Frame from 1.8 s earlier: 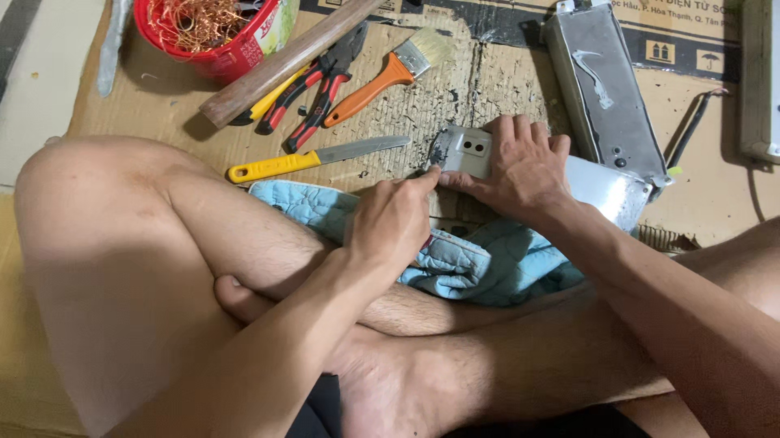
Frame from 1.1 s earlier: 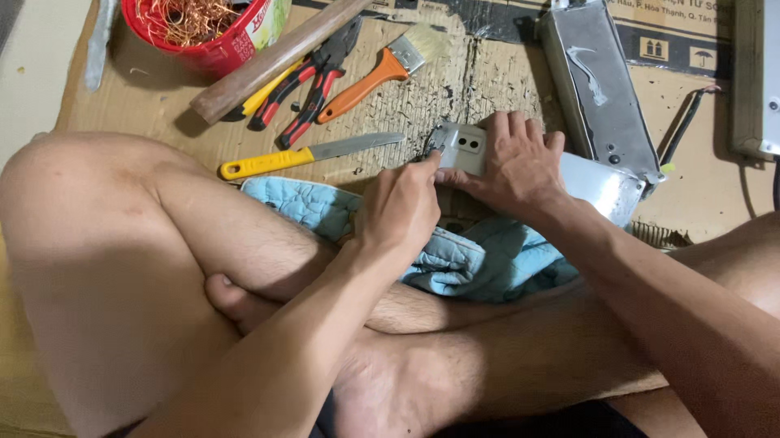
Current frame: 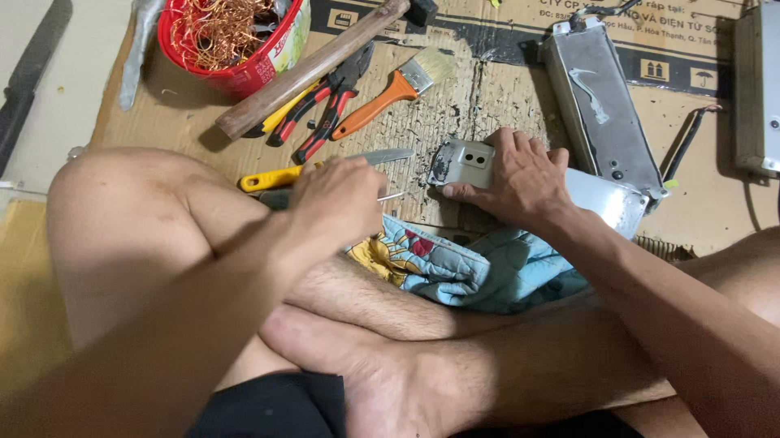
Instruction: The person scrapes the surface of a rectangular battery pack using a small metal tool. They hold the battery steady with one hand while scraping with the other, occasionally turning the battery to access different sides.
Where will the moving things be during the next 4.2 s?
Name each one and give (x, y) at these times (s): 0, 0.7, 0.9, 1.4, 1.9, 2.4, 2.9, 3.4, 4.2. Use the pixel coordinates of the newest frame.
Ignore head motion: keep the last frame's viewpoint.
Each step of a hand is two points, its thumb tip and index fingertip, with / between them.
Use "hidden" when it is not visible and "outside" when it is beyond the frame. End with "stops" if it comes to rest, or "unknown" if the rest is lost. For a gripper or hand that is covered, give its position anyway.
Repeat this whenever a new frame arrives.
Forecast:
yellow-handled knife: (319, 169) (341, 148) (353, 140) (360, 143) (364, 133) (364, 133) (359, 147) stops
amber-and-black-handled screwdriver: (323, 198) (320, 177) (319, 171) stops
left hand: (371, 210)/(378, 203) (406, 157)/(404, 163) (432, 156)/(423, 159) (435, 158)/(430, 159) (435, 151)/(428, 159) (433, 153)/(427, 161) (431, 165)/(422, 176) (431, 164)/(426, 173) (430, 165)/(429, 169)
right hand: (441, 187)/(492, 146) (446, 205)/(490, 157) stops

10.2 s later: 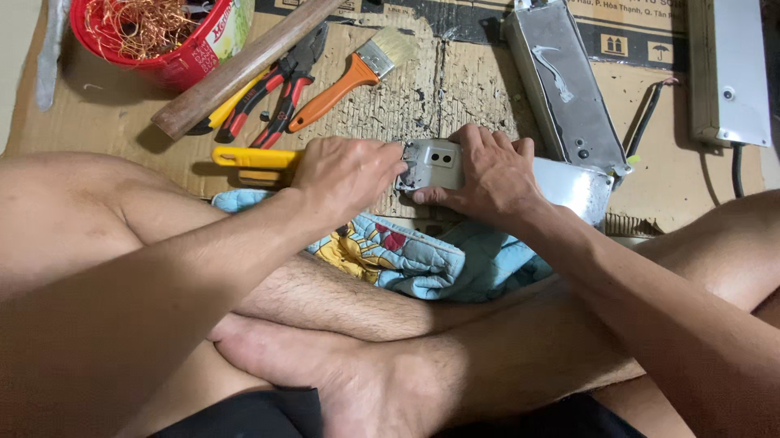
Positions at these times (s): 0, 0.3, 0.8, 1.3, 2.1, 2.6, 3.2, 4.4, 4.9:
silver rectangular battery pack: (506, 180) (508, 179) (506, 180) (505, 180) (507, 181) (499, 148) (551, 67) (355, 148) (358, 154)
yellow-handled knife: (310, 161) (314, 158) (310, 158) (315, 155) (299, 155) (271, 148) (257, 117) (350, 118) (344, 115)
left hand: (395, 155)/(395, 154) (402, 165)/(398, 166) (392, 159)/(388, 164) (397, 156)/(397, 158) (384, 156)/(382, 159) (372, 121)/(356, 130) (369, 96)/(353, 105) (426, 133)/(415, 139) (419, 146)/(411, 136)
right hand: (413, 198)/(456, 143) (413, 197)/(456, 143) (414, 199)/(458, 144) (414, 197)/(455, 144) (417, 203)/(462, 144) (401, 106)/(475, 82) outside (415, 165)/(456, 205) (423, 169)/(440, 208)

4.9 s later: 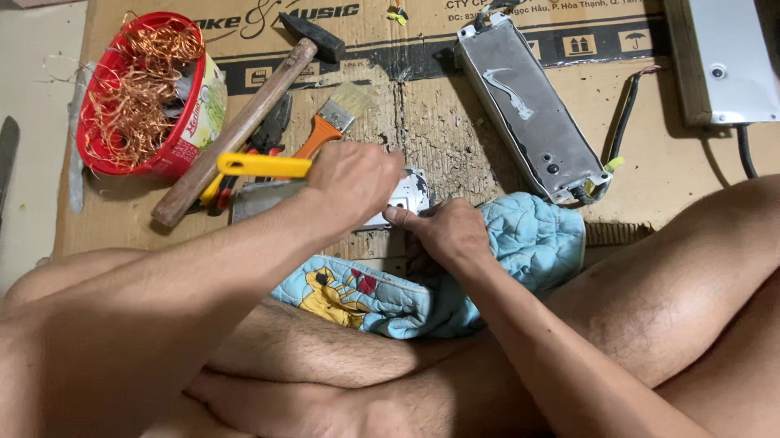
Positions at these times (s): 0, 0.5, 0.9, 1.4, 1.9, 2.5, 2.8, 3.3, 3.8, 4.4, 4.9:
yellow-handled knife: (313, 169) (314, 158) (316, 146) (322, 152) (319, 156) (321, 161) (320, 163) (319, 175) (327, 184) (320, 168) (328, 167)
left hand: (389, 183)/(381, 174) (379, 169)/(380, 172) (381, 160)/(379, 167) (385, 161)/(385, 171) (383, 172)/(380, 180) (396, 190)/(386, 184) (386, 197)/(375, 191) (395, 195)/(384, 185) (402, 204)/(397, 191) (394, 198)/(377, 187) (404, 206)/(390, 186)
right hand: (393, 206)/(421, 238) (390, 203)/(417, 239) (393, 201)/(420, 237) (394, 204)/(419, 240) (399, 200)/(422, 237) (393, 202)/(419, 236) (395, 204)/(420, 234) (402, 204)/(422, 230) (404, 209)/(420, 220) (397, 208)/(418, 227) (397, 206)/(418, 233)

